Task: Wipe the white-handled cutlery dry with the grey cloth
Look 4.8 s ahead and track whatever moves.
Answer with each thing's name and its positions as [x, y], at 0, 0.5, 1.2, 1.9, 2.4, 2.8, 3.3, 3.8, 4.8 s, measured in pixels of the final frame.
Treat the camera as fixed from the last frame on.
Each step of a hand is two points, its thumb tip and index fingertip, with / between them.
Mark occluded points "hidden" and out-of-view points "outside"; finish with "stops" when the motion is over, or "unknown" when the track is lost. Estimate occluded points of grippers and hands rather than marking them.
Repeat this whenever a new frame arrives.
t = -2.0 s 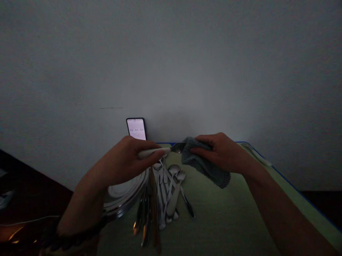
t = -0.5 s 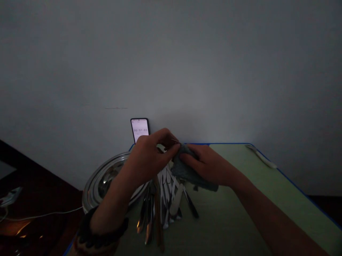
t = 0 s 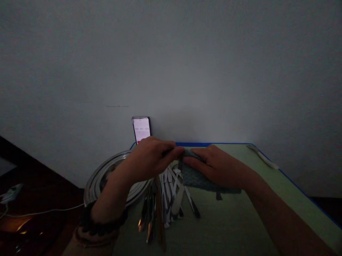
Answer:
grey cloth: [202, 176] [222, 186] [209, 182] [219, 182] [208, 178] [207, 170] [204, 174] [211, 186] [225, 178]
white-handled fork: [183, 152] [192, 162] [188, 156] [196, 158] [192, 155] [189, 153] [189, 161] [187, 170] [194, 161]
left hand: [182, 153]/[174, 160] [181, 152]/[178, 163] [179, 150]/[174, 158] [193, 155]/[184, 166] [193, 155]/[181, 166] [172, 142]/[168, 161] [181, 168]/[184, 168] [176, 179]/[178, 187] [170, 162]/[173, 170]
right hand: [184, 160]/[188, 168] [202, 174]/[205, 177] [187, 167]/[191, 171] [196, 165]/[201, 170] [189, 162]/[191, 165] [193, 164]/[195, 160] [192, 171]/[197, 169] [192, 179]/[196, 182] [204, 168]/[204, 168]

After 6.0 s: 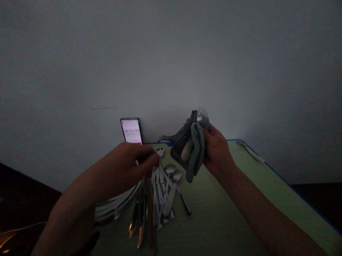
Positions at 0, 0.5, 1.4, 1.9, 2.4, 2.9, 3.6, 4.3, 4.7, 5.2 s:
grey cloth: [193, 144] [186, 146] [190, 150] [196, 147] [200, 138] [205, 128] [200, 175] [197, 144] [195, 135] [195, 138]
white-handled fork: [192, 139] [182, 143] [177, 151] [172, 147] [166, 146] [162, 132] [170, 165] [171, 149] [173, 136] [189, 149]
left hand: [161, 159]/[151, 174] [180, 163]/[166, 176] [176, 161]/[167, 170] [162, 156]/[166, 162] [160, 154]/[166, 153] [157, 137]/[158, 130] [170, 168]/[167, 171] [165, 161]/[165, 170] [173, 150]/[171, 161] [188, 165]/[188, 168]
right hand: [196, 123]/[193, 121] [188, 128]/[183, 123] [190, 127]/[185, 130] [195, 124]/[192, 133] [211, 112]/[194, 117] [222, 111]/[206, 118] [185, 168]/[184, 172] [194, 134]/[192, 137] [206, 120]/[195, 123] [199, 124]/[194, 129]

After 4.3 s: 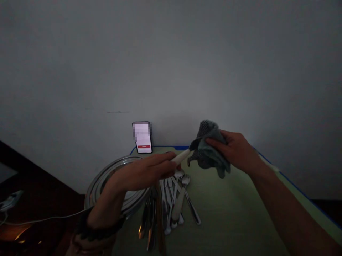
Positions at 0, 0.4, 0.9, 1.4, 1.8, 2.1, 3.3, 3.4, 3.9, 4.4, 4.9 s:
grey cloth: [209, 149] [207, 140] [208, 144] [205, 145] [207, 148] [211, 146] [210, 167] [210, 167] [207, 162] stops
white-handled fork: [185, 154] [188, 140] [203, 153] [207, 139] [204, 166] [194, 168] [237, 147] [253, 151] [256, 150] [258, 149] [261, 149]
left hand: [179, 165]/[179, 174] [187, 155]/[185, 165] [202, 169]/[200, 173] [201, 162]/[197, 170] [206, 177]/[193, 185] [192, 179]/[179, 188] [220, 179]/[215, 175] [221, 181]/[216, 171] [223, 176]/[218, 163] stops
right hand: [207, 139]/[205, 142] [218, 125]/[207, 129] [212, 130]/[206, 134] [210, 134]/[202, 138] [213, 132]/[207, 139] [219, 130]/[213, 136] [228, 147]/[225, 148] [245, 154]/[244, 155] unknown

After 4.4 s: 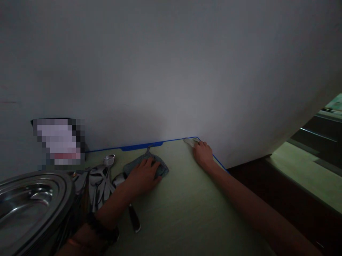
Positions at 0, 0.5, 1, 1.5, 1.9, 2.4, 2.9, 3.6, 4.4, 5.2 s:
grey cloth: [148, 165] [148, 165] [148, 165] [148, 165] [148, 165] [131, 178] [145, 166] [147, 166] [74, 155] [67, 200]
white-handled fork: [194, 144] [196, 143] [198, 141] [199, 146] [199, 146] [193, 153] stops
white-handled fork: [102, 227] [102, 227] [102, 227] [102, 227] [102, 227] [102, 227] [105, 224] [90, 187] [30, 171] hidden
left hand: [160, 177]/[160, 165] [161, 177]/[160, 165] [161, 177]/[160, 164] [161, 177]/[160, 164] [161, 177]/[160, 164] [108, 184]/[116, 173] [117, 213]/[111, 208] [90, 195]/[86, 209] [33, 179]/[59, 167] unknown
right hand: [193, 150]/[196, 147] [194, 149]/[196, 145] [194, 148]/[196, 144] [199, 148]/[204, 144] [198, 148]/[202, 143] [131, 185]/[127, 171] [142, 169]/[143, 164] [141, 184]/[137, 167] [28, 173]/[30, 146] [1, 197]/[12, 185]

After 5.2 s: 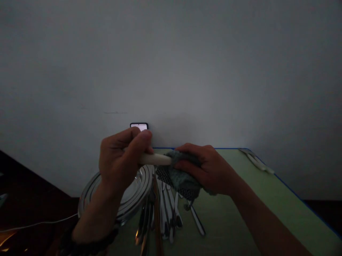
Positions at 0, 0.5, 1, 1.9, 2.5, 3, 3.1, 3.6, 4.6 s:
grey cloth: [183, 176] [213, 171] [215, 170] [222, 157] [221, 157] [222, 156] [222, 158] [223, 160] [211, 175]
white-handled fork: [163, 160] [187, 166] [182, 158] [195, 151] [193, 149] [194, 149] [194, 151] [195, 157] [185, 165]
left hand: [149, 131]/[146, 152] [181, 169]/[171, 179] [163, 165]/[171, 151] [164, 157]/[170, 147] [162, 153]/[165, 151] [165, 155]/[165, 150] [164, 155]/[164, 150] [178, 164]/[169, 154] [184, 173]/[176, 170]
right hand: [175, 165]/[170, 160] [202, 164]/[195, 160] [207, 160]/[194, 149] [211, 149]/[203, 144] [210, 147]/[205, 145] [210, 147]/[205, 144] [211, 147]/[205, 146] [211, 150]/[204, 147] [194, 167]/[185, 162]

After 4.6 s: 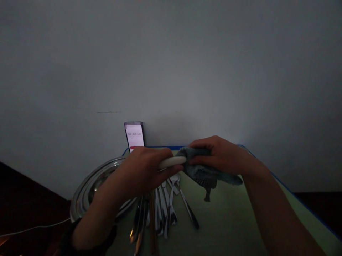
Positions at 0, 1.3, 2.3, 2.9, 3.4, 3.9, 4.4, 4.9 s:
grey cloth: [206, 171] [208, 180] [208, 178] [205, 170] [199, 158] [189, 165] [186, 156] [205, 170]
white-handled fork: [178, 161] [168, 163] [173, 158] [172, 156] [169, 153] [171, 156] [168, 148] [175, 158]
left hand: [179, 169]/[170, 166] [173, 168]/[172, 163] [171, 165]/[174, 155] [177, 165]/[178, 155] [172, 161]/[174, 152] [173, 162]/[176, 153] [173, 155]/[172, 144] [179, 167]/[182, 156]
right hand: [188, 163]/[179, 158] [189, 168]/[181, 169] [197, 172]/[184, 165] [186, 156]/[186, 160] [195, 157]/[187, 151] [187, 161]/[175, 145] [182, 155]/[173, 142] [186, 168]/[186, 163]

